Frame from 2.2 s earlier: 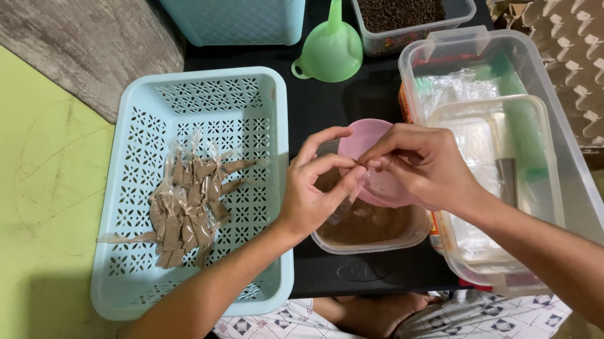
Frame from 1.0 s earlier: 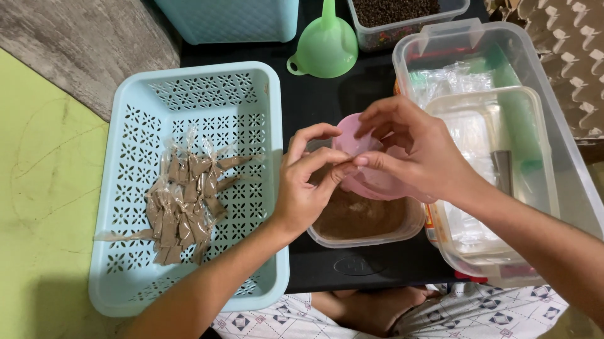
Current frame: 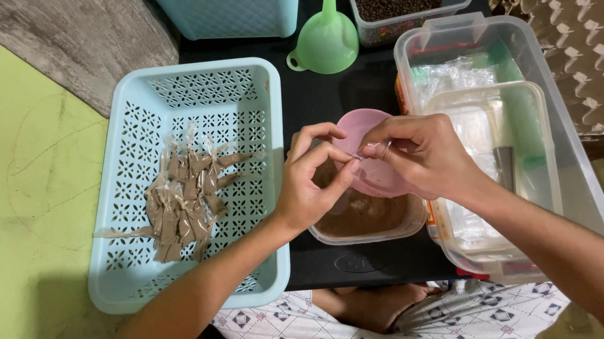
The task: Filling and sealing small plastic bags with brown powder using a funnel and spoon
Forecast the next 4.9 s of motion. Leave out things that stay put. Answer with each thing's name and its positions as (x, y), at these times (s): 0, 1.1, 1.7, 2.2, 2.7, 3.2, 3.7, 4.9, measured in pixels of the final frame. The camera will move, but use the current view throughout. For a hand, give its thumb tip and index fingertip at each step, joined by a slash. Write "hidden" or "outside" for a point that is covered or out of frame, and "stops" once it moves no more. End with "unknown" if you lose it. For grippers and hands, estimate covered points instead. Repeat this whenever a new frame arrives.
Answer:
pink plastic funnel: (375, 154) (375, 154) (375, 154) (375, 154) (375, 154) (371, 125) (383, 97) (420, 62)
small clear plastic bag: (366, 155) (359, 156) (359, 153) (357, 149) (356, 161) (323, 160) (345, 176) (346, 176)
left hand: (358, 162)/(351, 164) (349, 166)/(343, 172) (342, 158)/(337, 165) (343, 163)/(338, 156) (356, 169)/(348, 168) (330, 152)/(326, 151) (356, 162)/(350, 161) (340, 150)/(357, 149)
right hand: (365, 145)/(361, 150) (371, 138)/(372, 136) (376, 144)/(384, 120) (376, 132)/(377, 132) (383, 128)/(371, 124) (382, 170)/(381, 163) (395, 133)/(399, 122) (458, 88)/(485, 78)

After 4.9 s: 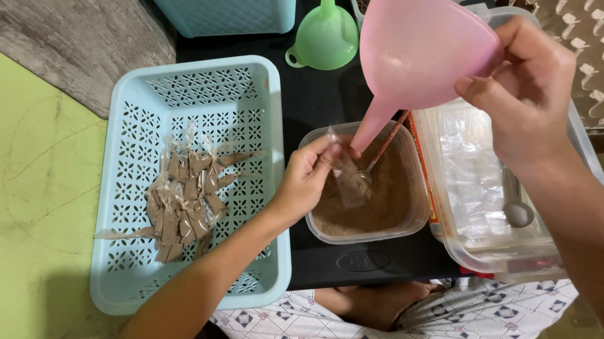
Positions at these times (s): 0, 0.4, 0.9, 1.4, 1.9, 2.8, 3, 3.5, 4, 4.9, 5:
small clear plastic bag: (347, 174) (335, 186) (338, 186) (338, 188) (339, 183) (338, 187) (338, 187) (340, 187) (340, 191) (336, 184) (337, 179)
left hand: (341, 148)/(358, 147) (350, 155)/(357, 152) (356, 169)/(357, 164) (357, 170)/(361, 162) (354, 164)/(357, 159) (356, 167)/(356, 157) (356, 168)/(357, 158) (354, 165)/(357, 154) (354, 162)/(355, 151) (354, 155)/(358, 154) (352, 152)/(359, 152)
right hand: (461, 83)/(489, 72) (465, 83)/(490, 69) (480, 84)/(496, 64) (477, 84)/(491, 63) (479, 89)/(499, 74) (471, 86)/(485, 67) (469, 85)/(485, 68) (474, 84)/(493, 69) (460, 90)/(480, 80) (458, 81)/(478, 75) (459, 81)/(477, 76)

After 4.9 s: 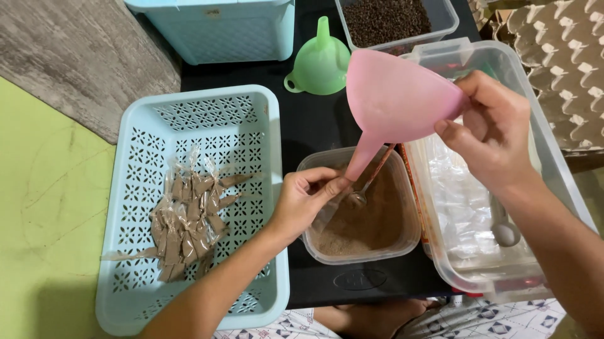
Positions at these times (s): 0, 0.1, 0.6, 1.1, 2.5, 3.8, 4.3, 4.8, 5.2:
small clear plastic bag: (329, 209) (331, 204) (344, 192) (342, 205) (339, 202) (342, 204) (341, 201) (341, 199) (337, 194)
left hand: (346, 182)/(350, 180) (345, 180)/(351, 179) (354, 193)/(348, 178) (353, 194)/(350, 180) (351, 192)/(346, 187) (351, 189)/(347, 180) (348, 182)/(345, 173) (348, 184)/(341, 177) (338, 171)/(346, 166)
right hand: (439, 120)/(456, 115) (440, 120)/(456, 115) (448, 119)/(458, 106) (440, 121)/(449, 107) (441, 115)/(446, 105) (437, 118)/(449, 107) (434, 118)/(447, 113) (436, 118)/(448, 108) (437, 114)/(449, 104)

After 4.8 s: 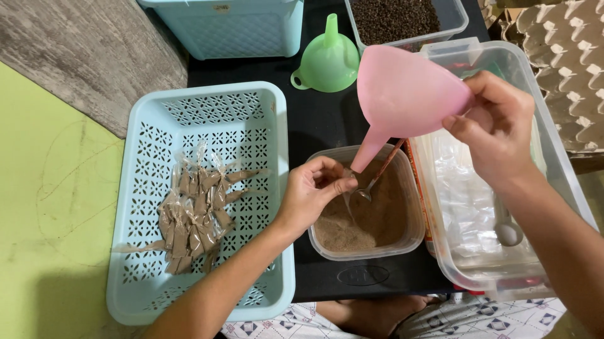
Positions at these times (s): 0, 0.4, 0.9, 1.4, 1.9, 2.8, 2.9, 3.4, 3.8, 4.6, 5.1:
pink plastic funnel: (408, 96) (410, 93) (401, 105) (377, 149) (376, 149) (393, 111) (405, 97) (425, 103) (422, 105) (409, 111) (393, 129)
small clear plastic bag: (348, 198) (344, 192) (355, 206) (357, 201) (360, 197) (359, 207) (359, 207) (357, 201) (355, 203) (345, 198) (343, 200)
left hand: (356, 182)/(349, 176) (346, 170)/(354, 165) (359, 190)/(351, 169) (355, 188)/(353, 176) (358, 198)/(355, 176) (359, 196)/(355, 182) (358, 193)/(355, 182) (358, 190)/(356, 178) (359, 190)/(356, 176) (358, 185)/(357, 173) (361, 185)/(361, 174)
right hand: (445, 118)/(457, 109) (446, 115)/(459, 105) (437, 124)/(442, 115) (390, 175)/(380, 148) (367, 186)/(368, 178) (409, 153)/(417, 141) (429, 132)/(448, 131) (454, 117)/(487, 124) (449, 121)/(478, 126) (436, 133)/(459, 134) (416, 156)/(438, 155)

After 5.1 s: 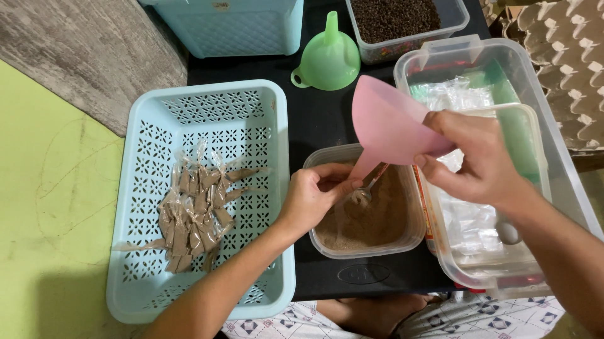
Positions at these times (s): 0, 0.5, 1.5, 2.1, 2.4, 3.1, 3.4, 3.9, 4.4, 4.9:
pink plastic funnel: (394, 126) (411, 108) (310, 179) (301, 166) (297, 175) (292, 183) stops
small clear plastic bag: (343, 198) (337, 181) hidden hidden hidden hidden hidden hidden hidden hidden
metal spoon with reddish handle: (377, 177) (377, 177) (377, 177) (372, 183) (374, 182) (376, 169) (370, 172) (380, 169) (387, 156) (384, 159)
left hand: (361, 183)/(361, 172) (354, 173)/(349, 160) (271, 209)/(271, 204) (269, 211)/(264, 205) (273, 204)/(267, 202) (262, 193)/(259, 207) (275, 185)/(266, 204) (275, 186)/(265, 202) stops
right hand: (417, 154)/(438, 153) (437, 137)/(466, 139) (342, 228)/(320, 221) (378, 152)/(376, 148) (384, 167)/(387, 159) (395, 160)/(391, 159) (401, 158)/(387, 156) (405, 158)/(397, 155) (414, 142)/(402, 146) (413, 144)/(405, 147)

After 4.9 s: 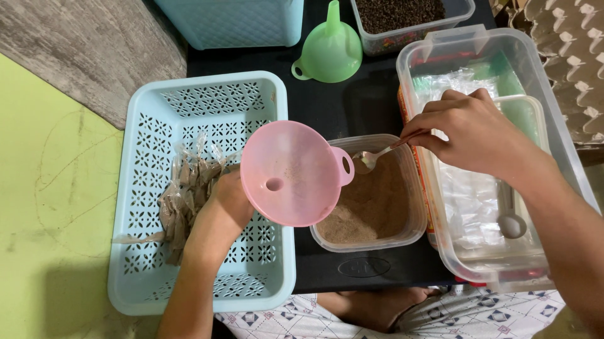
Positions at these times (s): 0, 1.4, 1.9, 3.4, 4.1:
metal spoon with reddish handle: (385, 151) (334, 116) (371, 170) (383, 131) (346, 122)
left hand: (272, 180)/(264, 190) (269, 186)/(265, 199) (280, 181)/(269, 199) (274, 188)/(268, 203) (273, 184)/(264, 198)
right hand: (415, 135)/(407, 138) (401, 129)/(380, 113) (384, 150)/(401, 146) (422, 113)/(422, 114) (424, 119)/(396, 104)

